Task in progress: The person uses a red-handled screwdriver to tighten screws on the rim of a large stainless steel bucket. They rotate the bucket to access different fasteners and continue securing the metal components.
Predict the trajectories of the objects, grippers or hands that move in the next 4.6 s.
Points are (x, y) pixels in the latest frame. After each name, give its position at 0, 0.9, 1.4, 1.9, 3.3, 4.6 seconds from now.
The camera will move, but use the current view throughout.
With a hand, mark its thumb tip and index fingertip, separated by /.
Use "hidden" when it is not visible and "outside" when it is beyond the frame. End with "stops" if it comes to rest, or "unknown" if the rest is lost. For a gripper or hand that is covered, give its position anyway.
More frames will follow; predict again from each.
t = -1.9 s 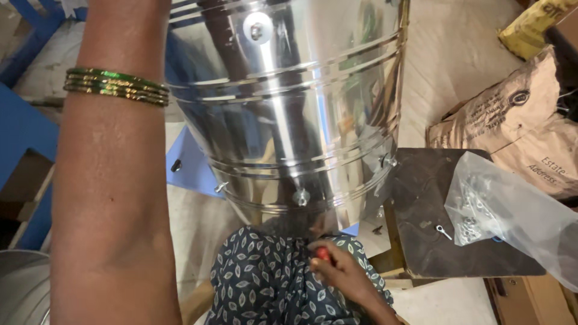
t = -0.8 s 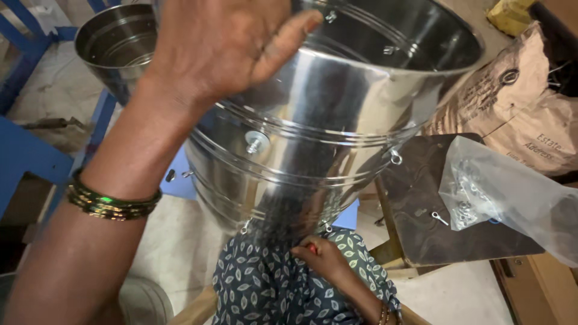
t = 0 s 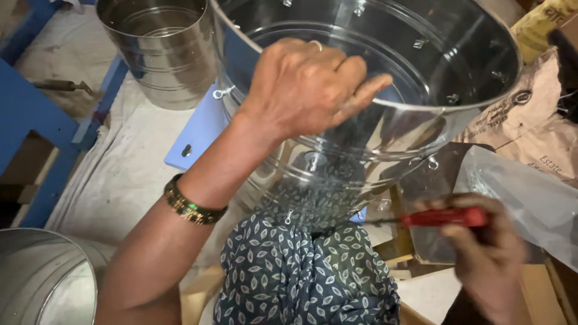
large stainless steel bucket: (357, 99) (348, 91) stops
red-handled screwdriver: (415, 219) (388, 154) (364, 122) (288, 115) (295, 108) (296, 179)
metal eye bolt: (312, 162) (309, 162) (322, 153) (325, 158) (325, 155) (315, 149)
metal eye bolt: (433, 163) (423, 154) (418, 149) stops
left hand: (384, 76)/(331, 87) (284, 124)/(271, 113) (306, 160)/(318, 156) (310, 163)/(324, 161) (312, 163)/(319, 154) (295, 148)/(292, 134)
right hand: (441, 224)/(448, 204) (414, 149)/(447, 110) (375, 112)/(409, 54) (266, 130)/(271, 58) (273, 98)/(280, 24) (289, 193)/(282, 185)

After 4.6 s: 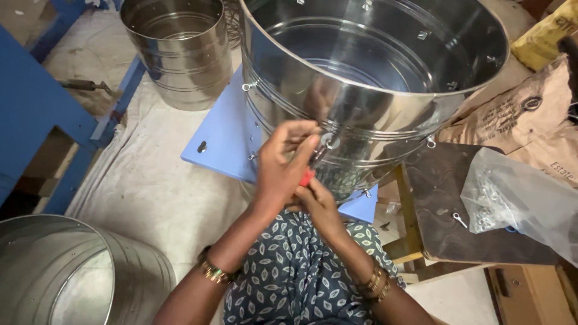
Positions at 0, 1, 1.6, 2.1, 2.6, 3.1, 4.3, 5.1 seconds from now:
red-handled screwdriver: (308, 174) (327, 125) (321, 157) (313, 156) (359, 156) (325, 153) (365, 142) (291, 172)
left hand: (310, 141)/(308, 128) (340, 121)/(326, 100) (337, 189)/(332, 171) (296, 166)/(290, 151) (348, 163)/(355, 147) (339, 180)/(344, 168) (372, 149)/(383, 118) (314, 160)/(309, 164)
right hand: (301, 188)/(294, 180) (349, 165)/(338, 156) (345, 176)/(341, 169) (328, 180)/(323, 171) (328, 175)/(328, 177) (336, 183)/(341, 167) (314, 181)/(313, 176) (433, 76)/(430, 73)

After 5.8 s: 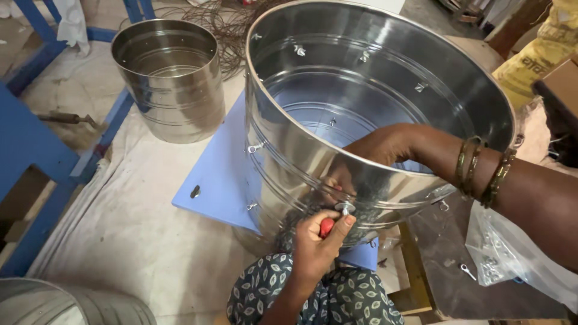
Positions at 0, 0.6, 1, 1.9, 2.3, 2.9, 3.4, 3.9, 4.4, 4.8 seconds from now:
red-handled screwdriver: (326, 227) (323, 232) (330, 238) (326, 234) (327, 229) (331, 233) (328, 232) (330, 231) stops
left hand: (350, 219)/(348, 225) (346, 222)/(345, 228) (352, 223)/(339, 226) (346, 217)/(330, 230) (346, 212)/(340, 227) (351, 217)/(352, 224) stops
right hand: (352, 202)/(342, 206) (339, 203)/(334, 206) (350, 214)/(334, 215) (344, 198)/(337, 211) (342, 209)/(339, 211) (337, 201)/(342, 205) (339, 204)/(345, 204) (339, 198)/(338, 201) (336, 197)/(337, 204) (340, 202)/(344, 203)

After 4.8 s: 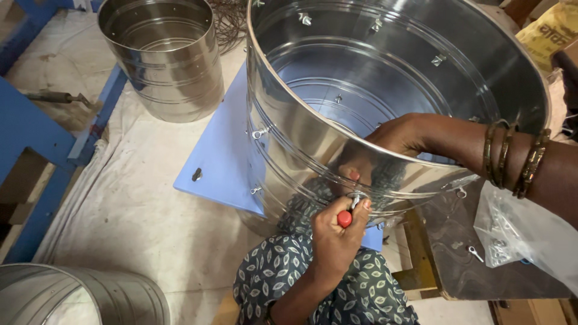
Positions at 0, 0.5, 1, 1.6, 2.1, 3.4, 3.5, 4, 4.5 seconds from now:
large stainless steel bucket: (384, 116) (384, 116) (384, 116) (384, 116) (384, 116) (371, 123) (371, 122) (374, 124) (374, 125)
red-handled screwdriver: (344, 219) (346, 236) (351, 256) (398, 274) (484, 263) (557, 203) (559, 168) (413, 194) (432, 192)
metal eye bolt: (461, 192) (461, 192) (461, 192) (461, 192) (461, 192) (461, 192) (461, 192) (423, 173) (448, 174)
left hand: (366, 205)/(367, 212) (358, 198)/(369, 212) (358, 207)/(373, 214) (382, 246)/(388, 208) (503, 273)/(464, 203) (414, 137)/(384, 143) (411, 136)/(383, 143) (415, 135)/(387, 142) (419, 132)/(389, 140)
right hand: (352, 189)/(355, 189) (355, 192)/(348, 198) (350, 145)/(346, 140) (406, 295)/(397, 241) (518, 293)/(530, 272) outside outside (423, 197)/(412, 190) (382, 215)/(409, 191)

